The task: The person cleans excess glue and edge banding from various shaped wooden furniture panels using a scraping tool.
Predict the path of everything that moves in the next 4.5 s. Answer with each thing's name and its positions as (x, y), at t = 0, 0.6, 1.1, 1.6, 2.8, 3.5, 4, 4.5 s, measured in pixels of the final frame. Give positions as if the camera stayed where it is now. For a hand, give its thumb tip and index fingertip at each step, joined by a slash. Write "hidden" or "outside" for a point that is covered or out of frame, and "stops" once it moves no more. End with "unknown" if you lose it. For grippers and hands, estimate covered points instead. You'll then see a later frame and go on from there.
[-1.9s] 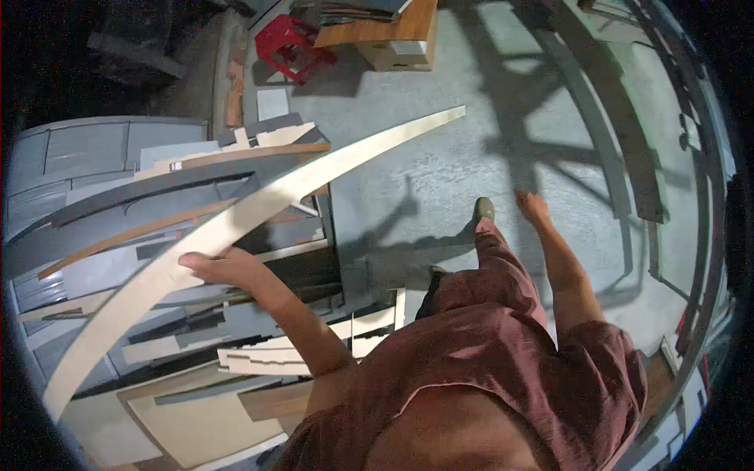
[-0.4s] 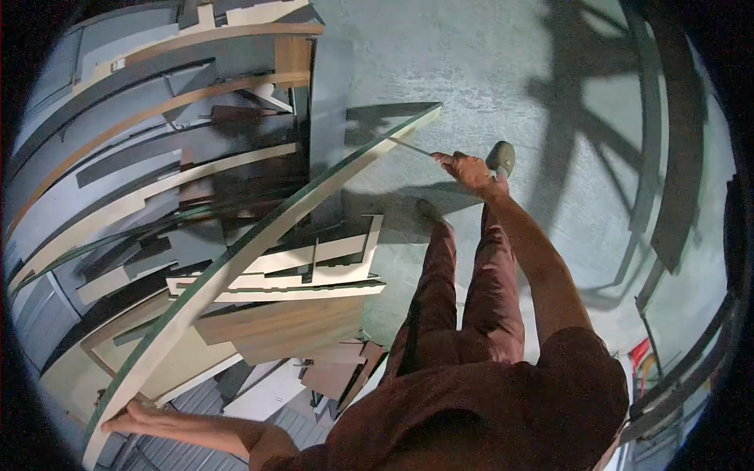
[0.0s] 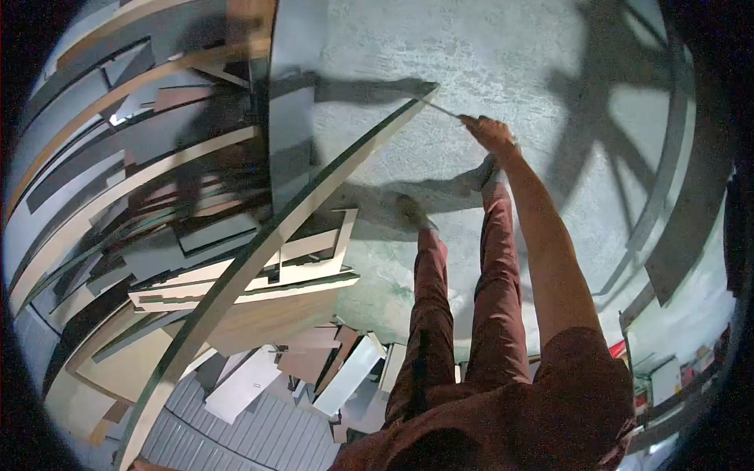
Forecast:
long cream strip with green edge: (253, 259) (257, 247) (199, 265) (225, 235) (242, 223) outside outside outside
long metal scraping tool: (451, 114) (471, 123) (286, 279) (453, 121) (463, 100) (567, 245) (456, 257) (379, 294)
left hand: (118, 470)/(114, 459) (103, 454)/(99, 446) unknown
right hand: (469, 129)/(464, 117) (488, 140)/(486, 134) (342, 284)/(314, 270) (486, 128)/(469, 118) (471, 102)/(483, 108) (563, 257)/(563, 243) (479, 284)/(477, 262) (415, 326)/(418, 303)

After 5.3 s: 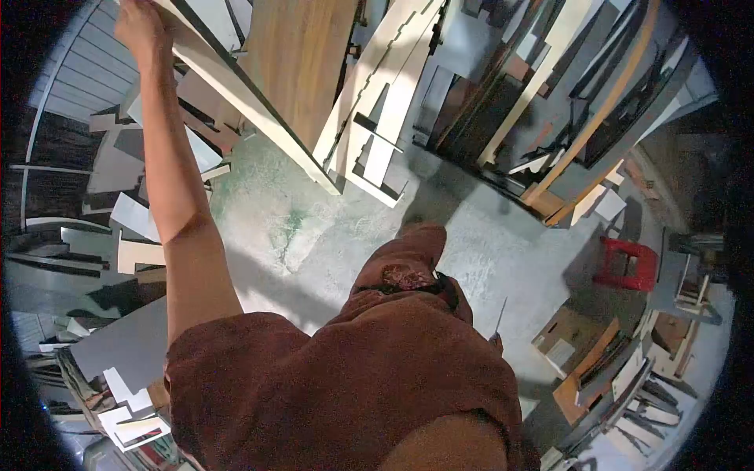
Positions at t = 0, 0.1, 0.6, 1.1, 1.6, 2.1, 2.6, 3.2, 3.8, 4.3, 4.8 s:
long cream strip with green edge: (224, 77) (231, 58) outside outside outside outside stops
long metal scraping tool: (500, 323) (506, 310) (521, 253) (522, 243) (523, 233) (525, 224) (513, 244) (553, 237) (560, 253) (558, 260) (566, 265)
left hand: outside outside outside outside outside outside outside (574, 82)/(569, 84) (626, 64)/(618, 54) (631, 65)/(624, 62) (628, 114)/(625, 108)
right hand: (481, 317)/(482, 313) (487, 309)/(488, 305) (515, 194)/(514, 192) (529, 132)/(528, 132) (536, 154)/(535, 156) (514, 234)/(521, 229) (506, 249)/(508, 252) (547, 244)/(547, 247) (559, 262)/(555, 263) (556, 267)/(552, 269) (563, 271)/(556, 271)

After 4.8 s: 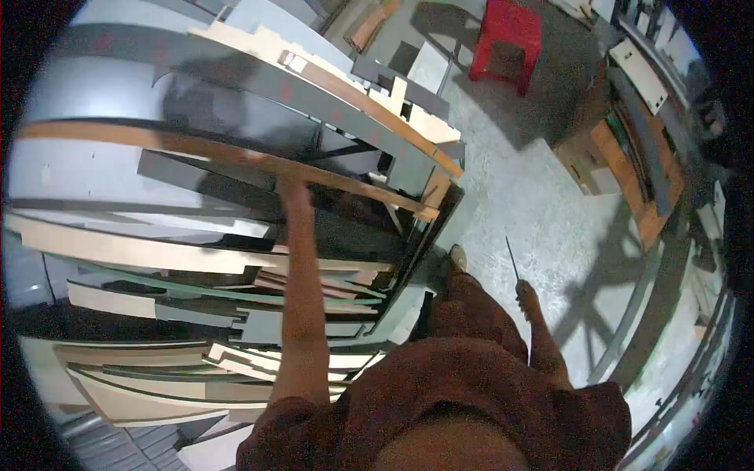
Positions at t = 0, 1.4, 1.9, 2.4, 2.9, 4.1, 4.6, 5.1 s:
brown woodgrain strip with white label: (377, 112) (368, 114) (402, 98) (529, 122) (584, 232) (556, 225) (559, 233) (568, 232)
long metal scraping tool: (515, 266) (542, 192) (545, 255) (507, 353) (562, 354) (582, 288) (575, 286) (572, 283)
left hand: (296, 169)/(289, 164) (292, 55)/(289, 61) (365, 22)/(342, 26) (618, 104)/(606, 88) (647, 256)/(641, 251) (610, 239)/(604, 211) (617, 239)/(605, 223) (628, 245)/(615, 228)
right hand: (520, 285)/(518, 283) (550, 205)/(549, 208) (542, 275)/(543, 274) (497, 366)/(499, 362) (547, 372)/(552, 366) (565, 319)/(578, 306) (560, 314)/(571, 301) (558, 311)/(568, 299)

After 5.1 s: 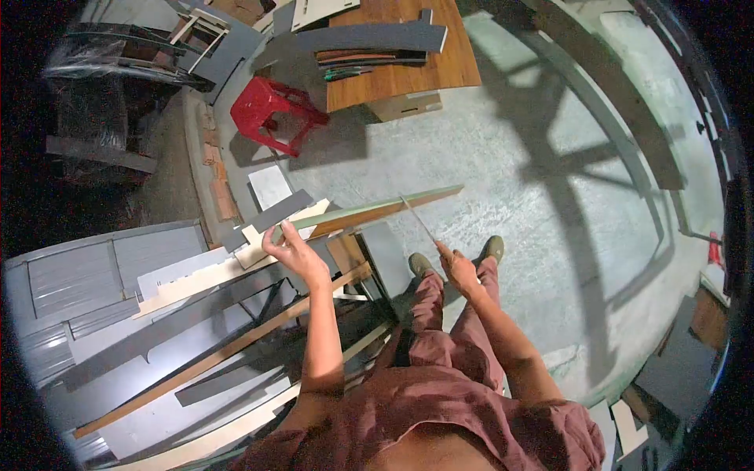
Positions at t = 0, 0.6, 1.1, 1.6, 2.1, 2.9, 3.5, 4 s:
brown woodgrain strip with white label: (359, 212) (309, 239) (294, 342) (221, 287) (525, 449) (450, 358) (432, 390) (445, 380)
long metal scraping tool: (425, 227) (450, 241) (496, 276) (506, 317) (530, 360) (540, 355) (484, 368) (464, 362)
left hand: (285, 224)/(276, 227) (151, 238)/(158, 222) unknown
right hand: (443, 260)/(440, 241) (458, 279)/(460, 258) (485, 309)/(497, 292) (500, 329)/(510, 319) (518, 378)/(524, 368) (532, 376)/(537, 365) (495, 389)/(497, 375) (483, 392)/(483, 378)

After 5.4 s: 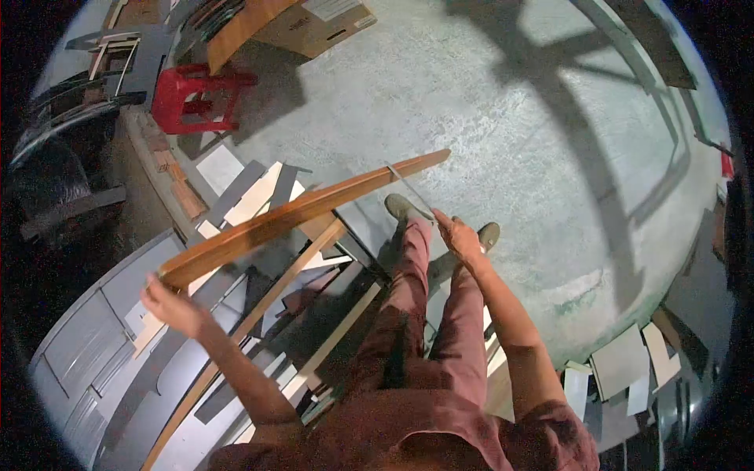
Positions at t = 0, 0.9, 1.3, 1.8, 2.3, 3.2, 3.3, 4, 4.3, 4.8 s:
brown woodgrain strip with white label: (300, 212) (346, 207) (384, 436) (345, 434) (347, 425) (366, 311) (365, 313) outside outside hidden
long metal scraping tool: (418, 197) (484, 201) (533, 287) (498, 305) (387, 408) (445, 328) (454, 323) (501, 328) (551, 326) (568, 358)
left hand: (150, 279)/(148, 276) (162, 308)/(163, 299) (317, 459)/(283, 453) (285, 451)/(256, 430) (297, 444)/(279, 427) (369, 319)/(371, 307) (366, 319)/(369, 317) outside outside unknown
right hand: (442, 228)/(437, 210) (498, 224)/(495, 217) (537, 301)/(537, 289) (508, 326)/(505, 307) (438, 425)/(422, 418) (463, 351)/(460, 328) (466, 347)/(462, 323) (507, 357)/(511, 338) (550, 341)/(556, 325) (552, 371)/(564, 358)

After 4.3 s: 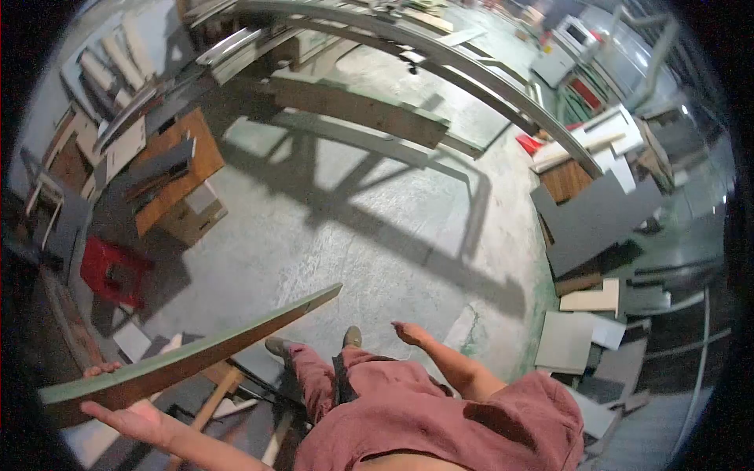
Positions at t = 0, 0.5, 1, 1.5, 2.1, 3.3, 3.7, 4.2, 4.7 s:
brown woodgrain strip with white label: (200, 356) (288, 296) (448, 238) (473, 348) (538, 418) outside outside outside outside
long metal scraping tool: (386, 320) (422, 330) (436, 390) (530, 370) (572, 414) outside (380, 449) (333, 386) (368, 375)
left hand: (84, 403)/(89, 365) (95, 285)/(146, 229) (459, 254)/(454, 247) (446, 345)/(455, 343) (511, 408)/(518, 404) outside outside outside outside
right hand: (395, 329)/(391, 319) (418, 346)/(422, 335) (420, 405)/(426, 406) (480, 406)/(498, 392) (536, 428)/(543, 424) outside (418, 439)/(409, 436) (374, 383)/(367, 382) (406, 372)/(400, 372)

